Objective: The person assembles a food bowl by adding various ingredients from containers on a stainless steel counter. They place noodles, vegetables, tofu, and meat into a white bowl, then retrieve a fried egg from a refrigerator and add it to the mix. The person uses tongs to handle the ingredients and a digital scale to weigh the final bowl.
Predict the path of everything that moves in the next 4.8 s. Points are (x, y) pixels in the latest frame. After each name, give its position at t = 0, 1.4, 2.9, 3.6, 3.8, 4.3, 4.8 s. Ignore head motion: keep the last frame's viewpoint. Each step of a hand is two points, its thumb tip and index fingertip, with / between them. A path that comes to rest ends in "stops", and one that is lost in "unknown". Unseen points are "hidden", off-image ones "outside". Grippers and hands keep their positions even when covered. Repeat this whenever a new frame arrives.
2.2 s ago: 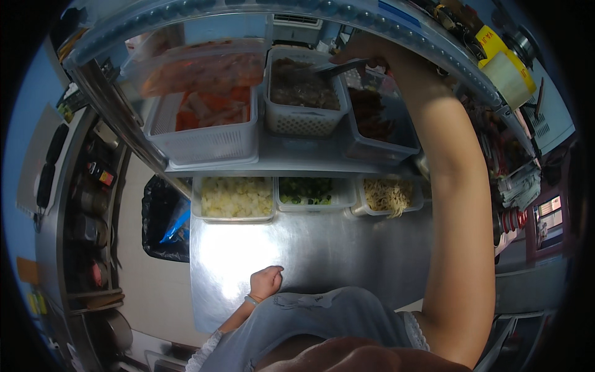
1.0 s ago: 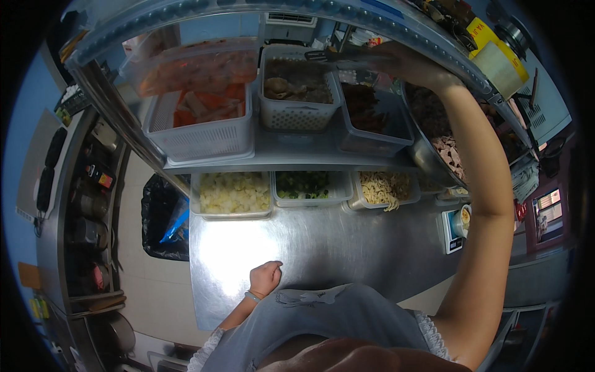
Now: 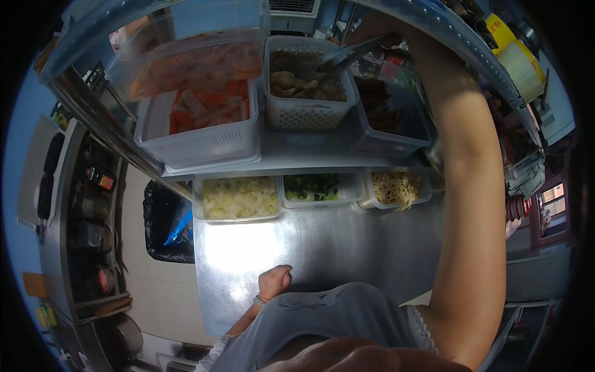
metal tongs: (349, 56) (362, 82) (351, 46) (356, 59) (358, 60) (355, 74) (490, 196)
thin beige food slice: hidden hidden (297, 54) (304, 63) (307, 66) (312, 74) (468, 171)
left hand: (285, 272)/(289, 270) (285, 270)/(288, 268) (282, 268)/(284, 264) (328, 276)/(331, 270) (324, 285)/(326, 280) (298, 303)/(298, 297) (320, 299)/(322, 294)
right hand: (339, 46)/(355, 57) (405, 87)/(395, 66) (389, 57)/(386, 44) (371, 85)/(373, 81) (376, 83)/(371, 82) (377, 92)/(379, 84) (497, 226)/(499, 215)

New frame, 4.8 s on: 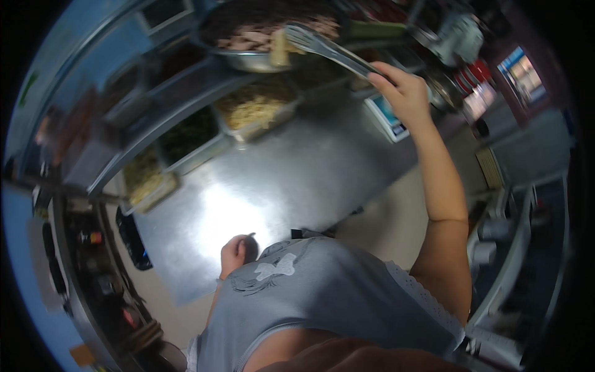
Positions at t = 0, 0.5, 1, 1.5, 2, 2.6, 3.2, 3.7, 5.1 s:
metal tongs: (333, 52) (423, 105) (409, 92) (138, 101) (122, 75) (127, 78) (124, 77) (126, 68) (130, 58)
thin beige food slice: (280, 48) (404, 107) stops
thin beige food slice: hidden hidden hidden hidden hidden hidden hidden (116, 91) (118, 79)
left hand: (244, 242)/(246, 238) (288, 226)/(291, 223) (254, 240)/(255, 237) (219, 258)/(219, 253) (226, 260)/(224, 256) stops
right hand: (371, 78)/(374, 67) (436, 119)/(439, 119) (424, 112)/(417, 115) (183, 94)/(189, 94) (142, 66)/(152, 50) (147, 64)/(154, 51) (146, 67)/(152, 54) (147, 60)/(155, 50) (155, 48)/(160, 37)

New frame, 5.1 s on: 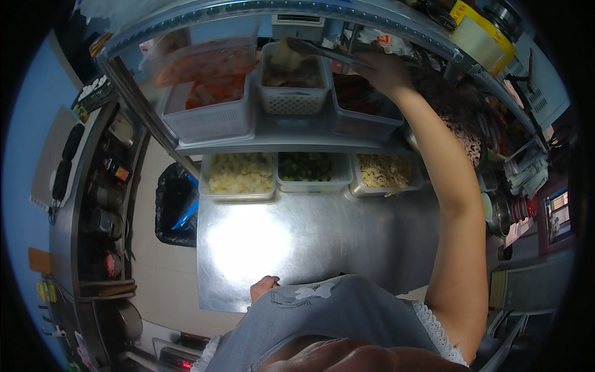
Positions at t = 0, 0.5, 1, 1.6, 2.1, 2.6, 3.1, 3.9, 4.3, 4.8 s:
metal tongs: (325, 53) (333, 71) (362, 74) (491, 231) (484, 217) (498, 224) (500, 228) stops
thin beige food slice: (284, 58) (290, 69) (322, 55) (486, 225) (479, 215) (482, 212) (482, 212) (478, 213) (471, 216) (470, 219)
left hand: (279, 285)/(277, 281) (273, 281)/(275, 278) (267, 277)/(269, 275) (343, 289)/(346, 285) (421, 281)/(425, 276) (454, 241)/(456, 237) (463, 224)/(463, 218) (466, 219)/(468, 212) (462, 219)/(461, 215) (463, 219)/(460, 216)
right hand: (353, 65)/(356, 56) (353, 84)/(357, 75) (386, 100)/(387, 92) (493, 244)/(495, 239) (487, 229)/(489, 223) (499, 234)/(504, 233) (473, 221)/(474, 216) (471, 214)/(472, 213) (472, 216)/(472, 214) (467, 221)/(467, 217)

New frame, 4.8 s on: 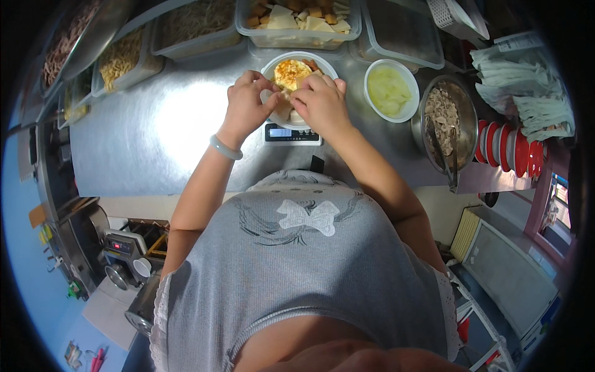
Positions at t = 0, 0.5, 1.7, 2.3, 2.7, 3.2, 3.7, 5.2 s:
metal tongs: (443, 156) (443, 156) (443, 156) (443, 156) (443, 156) (443, 156) (443, 156) (436, 139)
left hand: (278, 99)/(274, 93) (284, 99)/(282, 93) (252, 111)/(250, 105) (236, 164)/(231, 162) (243, 160)/(242, 149) (239, 161)/(240, 147) (209, 166)/(197, 154) (184, 191)/(169, 182)
right hand: (296, 104)/(297, 98) (303, 93)/(305, 92) (327, 148)/(321, 138) (324, 151)/(316, 130) (333, 154)/(327, 139) (322, 147)/(313, 132) (388, 157)/(396, 151) (441, 162)/(454, 151)

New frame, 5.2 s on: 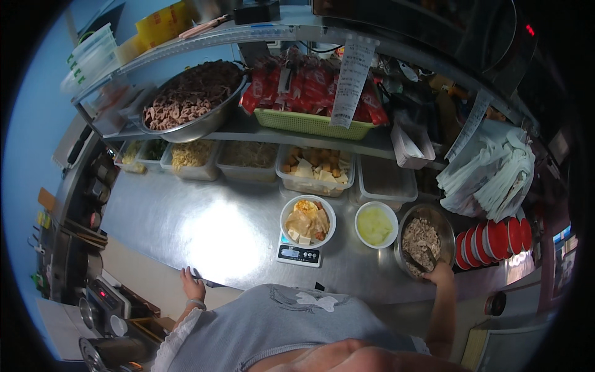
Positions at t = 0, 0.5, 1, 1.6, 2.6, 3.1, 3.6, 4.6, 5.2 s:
left hand: (196, 281)/(187, 268) (202, 277)/(194, 265) (364, 302)/(381, 268) (253, 223)/(248, 217) (232, 259)/(228, 261) (233, 260)/(229, 262) (234, 259)/(229, 262) (233, 260)/(228, 262) (229, 257)/(223, 259)

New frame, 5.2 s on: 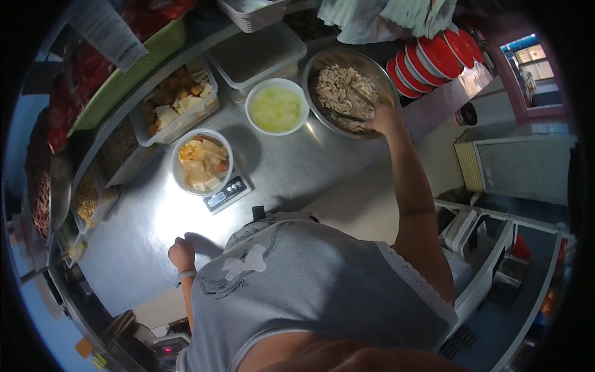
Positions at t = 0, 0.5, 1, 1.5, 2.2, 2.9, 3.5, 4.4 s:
metal tongs: (352, 107) (349, 99) (354, 93) (374, 110) (384, 124) (379, 128) (380, 123) (385, 120)
left hand: (185, 239)/(183, 246) (183, 241)/(183, 246) (185, 240)/(183, 246) (186, 240)/(184, 245) (194, 247)/(191, 250) (187, 245)/(183, 244) stops
right hand: (365, 127)/(378, 115) (367, 112)/(375, 97) (362, 107)/(367, 98) (380, 124)/(387, 114) (389, 143)/(397, 134) (381, 144)/(389, 138) (383, 143)/(393, 134) (387, 140)/(395, 133)

